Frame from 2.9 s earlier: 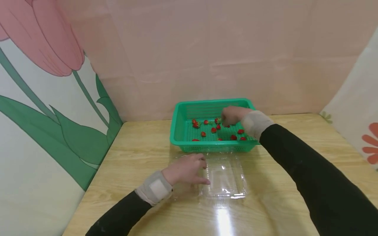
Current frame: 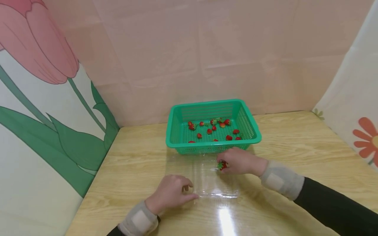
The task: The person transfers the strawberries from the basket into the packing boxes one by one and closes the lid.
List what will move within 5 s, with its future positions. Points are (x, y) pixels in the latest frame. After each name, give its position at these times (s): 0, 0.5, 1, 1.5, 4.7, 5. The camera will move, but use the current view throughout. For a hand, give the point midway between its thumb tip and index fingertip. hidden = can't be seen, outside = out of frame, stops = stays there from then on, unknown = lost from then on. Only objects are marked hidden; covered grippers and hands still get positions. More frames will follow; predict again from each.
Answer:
left hand: (205, 193) (206, 191) (206, 184) stops

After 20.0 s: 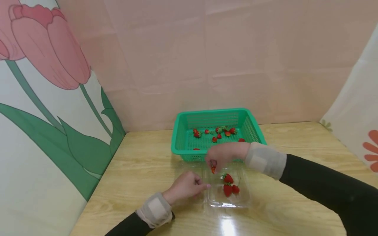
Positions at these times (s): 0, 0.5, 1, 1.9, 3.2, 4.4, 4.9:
small long-stemmed strawberry: (213, 169) (220, 186) stops
right hand: (224, 172) (230, 182) (231, 184) (227, 156) (222, 145) (219, 149) unknown

